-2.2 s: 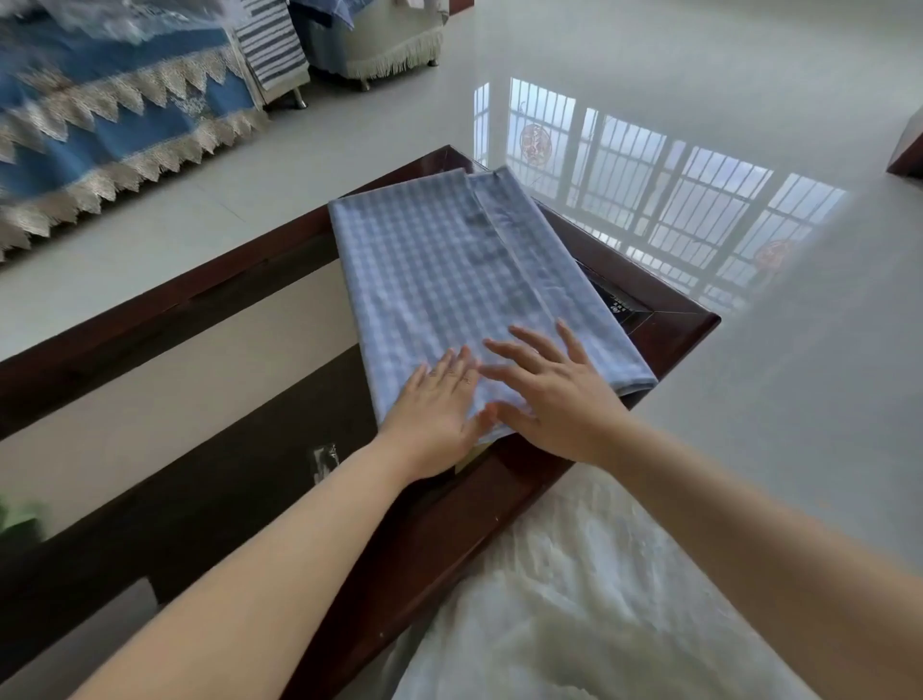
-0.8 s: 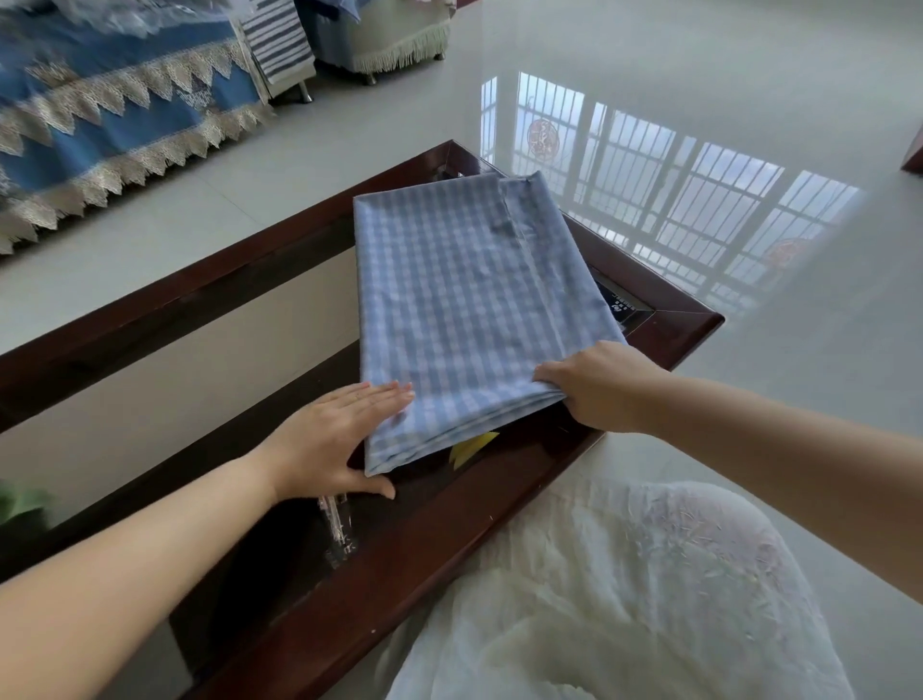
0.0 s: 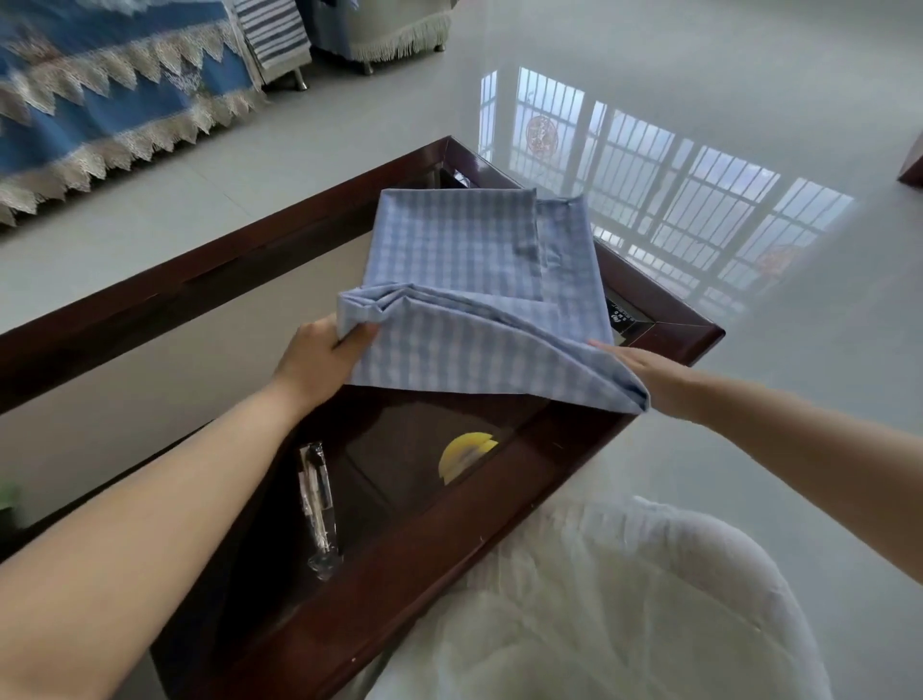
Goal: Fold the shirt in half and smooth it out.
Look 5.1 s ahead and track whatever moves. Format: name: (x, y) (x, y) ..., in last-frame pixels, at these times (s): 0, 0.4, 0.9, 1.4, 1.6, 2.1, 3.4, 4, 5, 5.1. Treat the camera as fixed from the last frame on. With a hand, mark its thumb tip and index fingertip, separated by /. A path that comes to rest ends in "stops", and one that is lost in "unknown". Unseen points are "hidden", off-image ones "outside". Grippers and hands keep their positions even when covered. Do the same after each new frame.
blue checked shirt: (483, 303) (491, 285) (484, 285) (484, 274) (483, 276) (478, 321) (506, 343) (514, 342) (577, 407) (623, 422)
left hand: (377, 316)/(370, 326) (393, 288)/(375, 320) (378, 276)/(353, 290) (391, 277)/(336, 272) (384, 287)/(384, 278) (362, 331)/(353, 341) (400, 269)/(384, 285) (473, 289)/(476, 255) (597, 378)/(570, 346) (637, 400)/(621, 354)
right hand: (572, 345)/(559, 346) (594, 285)/(563, 328) (587, 324)/(605, 337) (496, 372)/(471, 305) (525, 355)/(473, 306) (510, 375)/(498, 373) (624, 349)/(630, 374) (591, 307)/(602, 255) (616, 386)/(655, 387) (673, 405)/(707, 411)

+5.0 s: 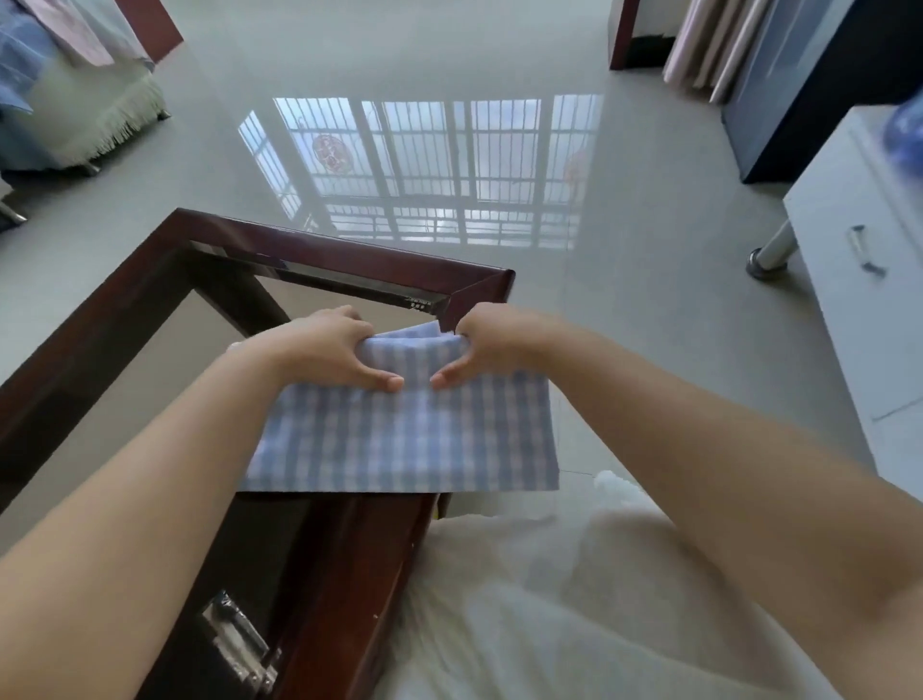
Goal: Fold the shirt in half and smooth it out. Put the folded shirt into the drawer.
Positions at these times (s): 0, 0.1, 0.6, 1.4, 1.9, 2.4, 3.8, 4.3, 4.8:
blue checked shirt: (408, 419) (455, 407) (656, 429) (690, 466) (711, 422) (684, 411) (706, 415) (869, 497) outside
left hand: (408, 383)/(377, 362) (451, 383)/(422, 345) (670, 388)/(661, 368) (665, 437)/(648, 432) (675, 386)/(645, 386) (659, 371)/(624, 372) (669, 380)/(640, 383) (836, 411)/(792, 419) outside
right hand: (427, 380)/(467, 358) (482, 369)/(516, 355) (724, 439)/(743, 439) outside (843, 599)/(891, 575) (758, 586)/(801, 561) outside outside outside

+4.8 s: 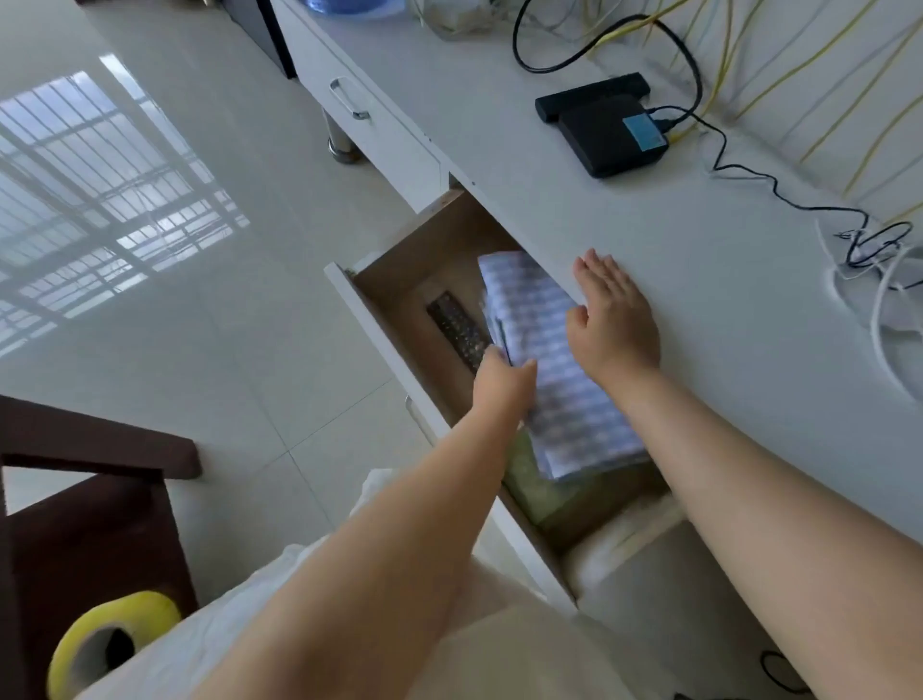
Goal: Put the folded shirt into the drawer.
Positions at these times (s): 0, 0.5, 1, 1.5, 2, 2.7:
blue checked shirt: (555, 368) (566, 376) (566, 375) (546, 331) (546, 331) hidden
white drawer with metal handle: (490, 390) (490, 390) (490, 390) (490, 390) (504, 385) (548, 311)
left hand: (530, 357)/(511, 354) (555, 373)/(503, 346) (552, 356)/(544, 364) (435, 317)/(376, 301) (421, 299)/(390, 292) (516, 245)/(522, 253)
right hand: (584, 308)/(581, 272) (556, 325)/(582, 264) (555, 324)/(580, 261) (554, 323)/(580, 264) (565, 303)/(578, 257) (569, 301)/(578, 251)

